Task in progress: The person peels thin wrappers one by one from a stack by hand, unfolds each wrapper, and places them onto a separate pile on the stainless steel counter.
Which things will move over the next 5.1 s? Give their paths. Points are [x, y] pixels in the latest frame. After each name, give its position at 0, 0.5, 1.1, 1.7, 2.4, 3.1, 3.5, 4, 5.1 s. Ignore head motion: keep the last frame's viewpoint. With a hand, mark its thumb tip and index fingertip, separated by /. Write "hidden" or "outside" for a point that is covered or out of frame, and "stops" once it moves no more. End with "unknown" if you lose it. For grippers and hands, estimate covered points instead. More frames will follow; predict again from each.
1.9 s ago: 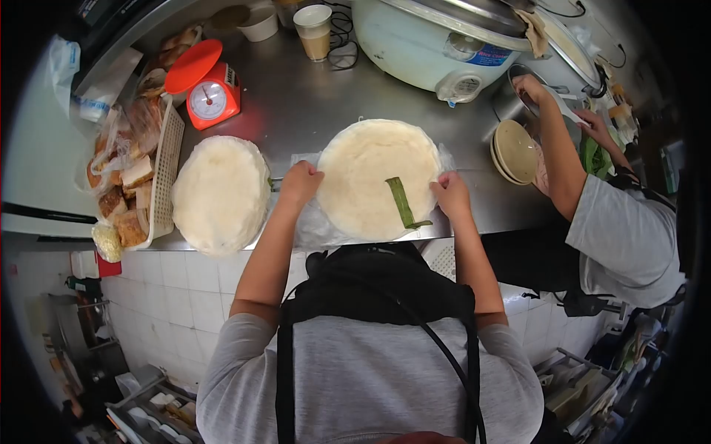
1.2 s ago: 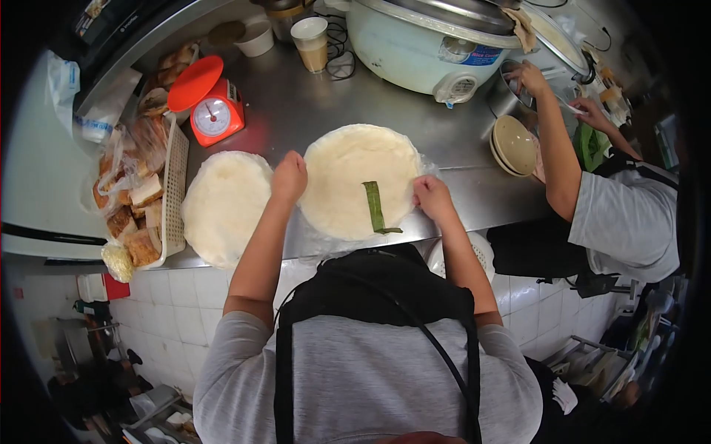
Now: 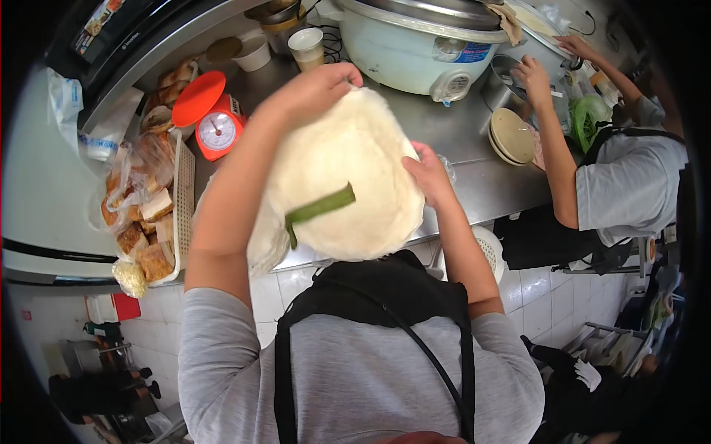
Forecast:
stack of thin round wrappers: [347, 175] [360, 181] [352, 191] [368, 188] [367, 188] [368, 187] [369, 190] [350, 196] [344, 198]
thin wrapper with green leaf strip: [347, 175] [360, 181] [352, 191] [368, 188] [367, 188] [368, 187] [369, 190] [350, 196] [344, 198]
left hand: [347, 90]/[357, 83] [396, 210]/[392, 204] [380, 218]/[392, 213] [389, 237]/[384, 226] [391, 209]/[387, 210] [391, 200]/[387, 198] [375, 232]/[371, 228] [313, 226]/[305, 236] [311, 228]/[306, 224]
right hand: [400, 159]/[404, 142] [409, 193]/[402, 191] [402, 206]/[401, 206] [408, 202]/[402, 201] [401, 212]/[402, 196] [407, 216]/[409, 205] [414, 211]/[434, 189] [347, 227]/[352, 224] [316, 222]/[315, 213]

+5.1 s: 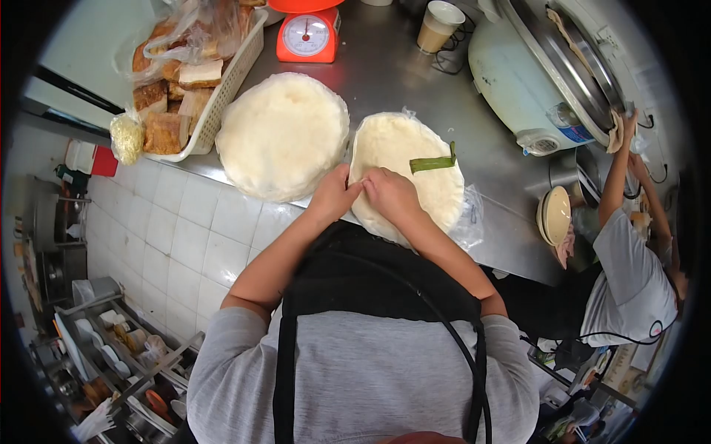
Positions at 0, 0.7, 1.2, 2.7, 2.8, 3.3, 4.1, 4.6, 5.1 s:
stack of thin round wrappers: [407, 178] [408, 176] [408, 178] [413, 179] [415, 179] [417, 179] [420, 185] [418, 182] [410, 178]
thin wrapper with green leaf strip: [407, 178] [410, 177] [410, 178] [420, 180] [421, 180] [425, 183] [436, 192] [435, 192] [473, 205]
left hand: [357, 186]/[353, 179] [358, 162]/[352, 153] [358, 168]/[352, 158] [367, 147]/[362, 144] [377, 139]/[375, 135] [395, 134]/[386, 126] [423, 144]/[418, 134] [421, 142]/[416, 130] [390, 131]/[386, 122]
right hand: [367, 184]/[371, 175] [380, 167]/[384, 160] [394, 161]/[397, 160] [413, 162]/[413, 153] [403, 168]/[403, 158] [412, 144]/[420, 143] [430, 186]/[434, 178] [445, 157]/[455, 157] [518, 196]/[519, 199]

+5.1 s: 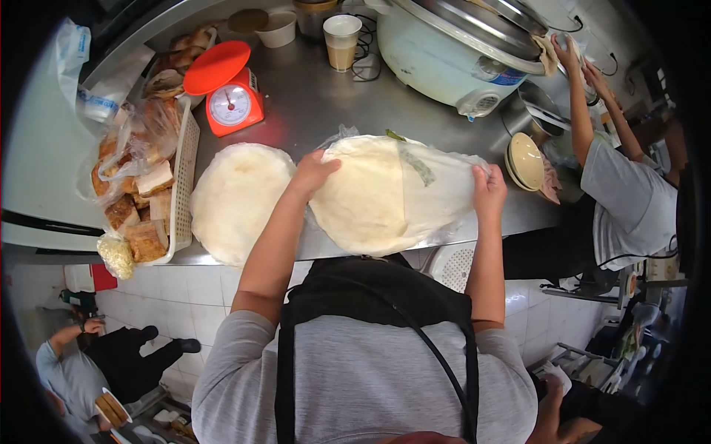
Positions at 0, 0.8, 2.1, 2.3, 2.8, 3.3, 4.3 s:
stack of thin round wrappers: [371, 195] [379, 184] [357, 184] [357, 184] [377, 187] [395, 193] [402, 196]
thin wrapper with green leaf strip: [439, 193] [538, 199] [245, 205] stops
left hand: [336, 162]/[330, 154] [336, 165]/[327, 161] [218, 251]/[221, 241] [213, 241]/[212, 231] [321, 175]/[318, 172] [348, 183]/[348, 178] [367, 182]/[364, 188]
right hand: [475, 166]/[478, 168] [581, 169]/[578, 170] [291, 209]/[283, 208] [327, 197]/[331, 187] [347, 232]/[353, 230] [365, 178]/[367, 185] [376, 178]/[379, 184]

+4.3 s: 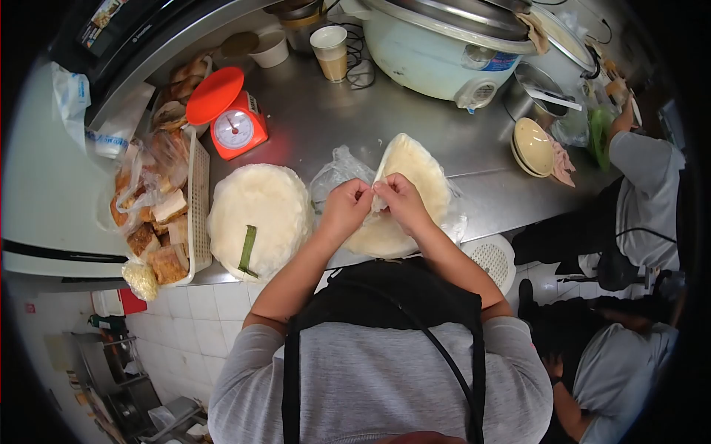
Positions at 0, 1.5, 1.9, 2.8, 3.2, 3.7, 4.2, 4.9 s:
stack of thin round wrappers: [402, 200] [403, 195] [403, 194] [381, 186] [387, 187] [376, 190] [377, 194] [365, 197]
left hand: [369, 190]/[366, 196] [363, 173]/[351, 181] [362, 177]/[352, 185] [341, 214]/[340, 212] [349, 195]/[336, 190] [337, 180]/[329, 176] [347, 171]/[340, 163] [342, 162]/[333, 165]
right hand: [377, 184]/[380, 190] [383, 195]/[387, 199] [397, 199]/[402, 198] [366, 203]/[365, 200] [380, 204]/[377, 196] [376, 171]/[377, 163] [384, 180]/[384, 177] [390, 163]/[394, 156]

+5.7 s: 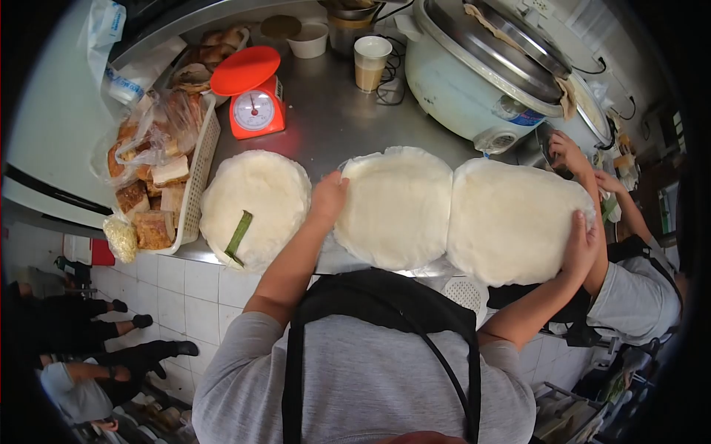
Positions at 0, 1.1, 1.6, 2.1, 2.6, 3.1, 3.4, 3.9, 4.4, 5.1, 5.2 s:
stack of thin round wrappers: [393, 209] [407, 219] stops
plain thin round wrapper: [519, 222] [396, 218] [402, 216] [400, 214] [398, 213] [401, 216] [398, 216] [397, 215] stops
left hand: [346, 179]/[339, 183] [358, 198]/[353, 186] [383, 185]/[381, 165] [445, 237]/[437, 222] [438, 243]/[433, 233] [433, 241]/[428, 241] [434, 237]/[427, 237] [429, 235]/[424, 239] [427, 221]/[422, 217] [429, 216]/[426, 212] [422, 214]/[418, 211]
right hand: [579, 210]/[577, 202] [440, 230]/[441, 219] [441, 235]/[437, 234] [451, 231]/[447, 235] [441, 236]/[438, 238] [436, 241]/[435, 240] [436, 242]/[435, 244] [440, 224]/[442, 224] [438, 230]/[435, 229] [433, 214]/[438, 217] [435, 214]/[441, 217]

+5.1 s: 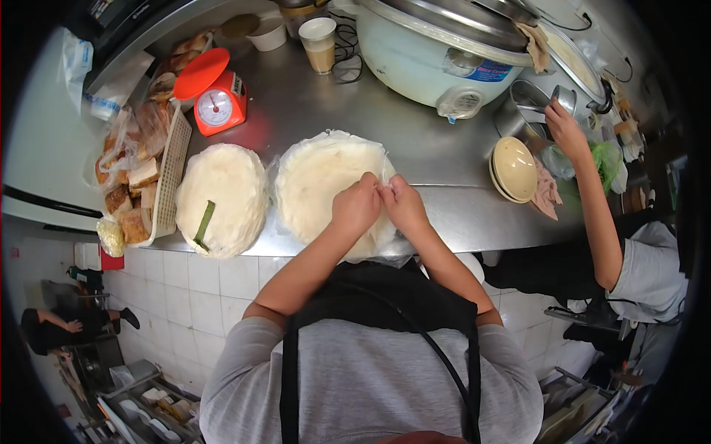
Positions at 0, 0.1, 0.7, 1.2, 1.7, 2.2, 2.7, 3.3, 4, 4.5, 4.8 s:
plain thin round wrapper: [337, 194] [337, 194] [338, 196] [344, 197] [340, 198] [334, 199] [311, 168] [335, 197] [325, 194] stops
left hand: [375, 190]/[371, 185] [369, 187]/[365, 185] [367, 178]/[363, 177] [360, 190]/[356, 189] [336, 169]/[334, 174] [316, 162]/[315, 168] [339, 132]/[332, 131] [352, 164]/[349, 163] [356, 183]/[353, 162] [362, 179]/[356, 175] [348, 171]/[344, 169]
right hand: [382, 187]/[390, 190] [383, 187]/[392, 190] [387, 190]/[394, 195] [389, 171]/[395, 168] [363, 169]/[370, 172] [351, 180]/[355, 177] [324, 212]/[323, 191] [383, 203]/[388, 209] [369, 170]/[373, 172] [369, 181]/[379, 183] [374, 184]/[383, 185]

